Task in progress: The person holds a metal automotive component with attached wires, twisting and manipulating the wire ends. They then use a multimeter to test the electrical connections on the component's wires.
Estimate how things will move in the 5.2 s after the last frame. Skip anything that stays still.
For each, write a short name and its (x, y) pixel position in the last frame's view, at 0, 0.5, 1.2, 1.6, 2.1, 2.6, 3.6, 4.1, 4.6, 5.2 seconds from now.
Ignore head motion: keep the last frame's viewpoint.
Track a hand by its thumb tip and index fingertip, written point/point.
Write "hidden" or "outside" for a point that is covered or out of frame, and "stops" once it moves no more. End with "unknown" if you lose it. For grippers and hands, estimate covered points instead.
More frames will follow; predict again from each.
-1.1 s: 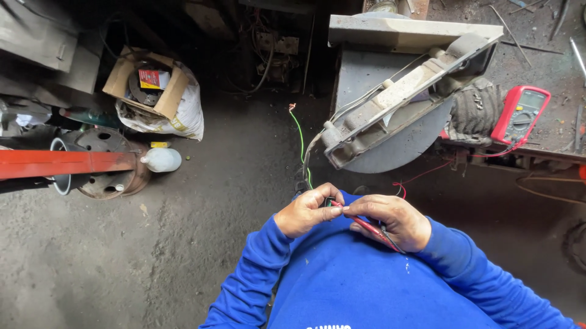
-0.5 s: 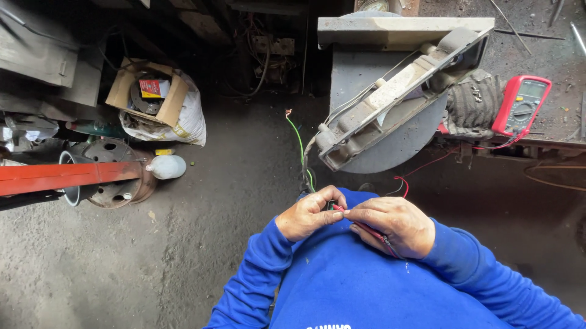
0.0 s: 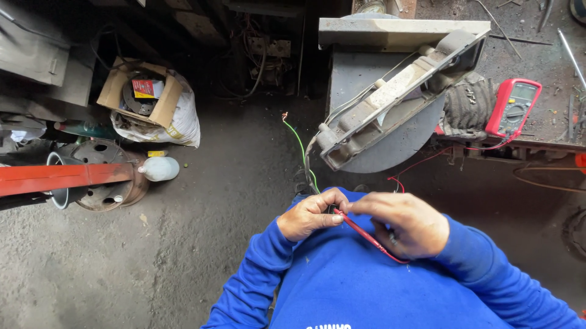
red multimeter probe: (357, 228) (349, 224) (346, 223) (348, 222) (345, 221) (341, 213) (306, 182) (309, 178) (311, 173) (315, 181)
black multimeter probe: (391, 234) (383, 179) (379, 143) (379, 129) (375, 129) (395, 146) (351, 157) (350, 153) (342, 147) (339, 194)
wire harness with connector: (330, 209) (326, 206) (324, 206) (326, 205) (325, 201) (321, 198) (285, 167) (283, 161) (285, 154) (294, 165)
left hand: (346, 217)/(348, 214) (338, 215)/(343, 212) (335, 214)/(340, 208) (335, 213)/(341, 207) (334, 212)/(340, 206) (329, 206)/(336, 201) (293, 176)/(298, 174) (296, 172)/(299, 169) (299, 166)/(303, 160) (310, 180)/(312, 171)
right hand: (368, 220)/(347, 211) (420, 164)/(368, 167) (363, 142)/(364, 133) (355, 132)/(356, 128) (352, 133)/(353, 127) (379, 144)/(379, 137) (341, 148)/(348, 143) (342, 150)/(352, 146) (327, 142)/(344, 144) (325, 188)/(325, 177)

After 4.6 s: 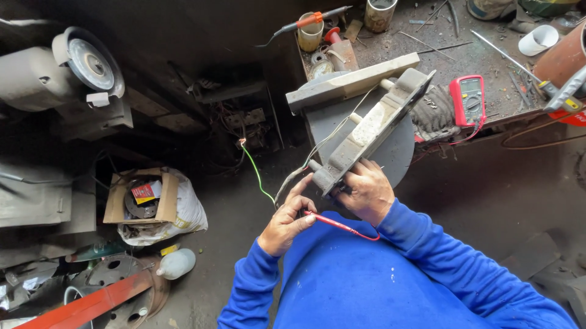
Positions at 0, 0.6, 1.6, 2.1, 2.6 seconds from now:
gray metal lamp housing with wires: (374, 129) (372, 131) (362, 130) (366, 125) (366, 125)
red multimeter probe: (328, 221) (333, 226) (412, 89) (422, 96) hidden
black multimeter probe: (344, 188) (359, 230) hidden hidden hidden
wire harness with connector: (299, 213) (309, 218) (305, 186) stops
left hand: (315, 219)/(316, 212) (329, 227)/(327, 218) (328, 206)/(323, 204) (342, 289)/(340, 292) (319, 320)/(321, 322)
right hand: (330, 188)/(345, 185) (345, 230)/(340, 220) (418, 107)/(415, 97) (424, 118)/(412, 94) (380, 135)/(373, 124)

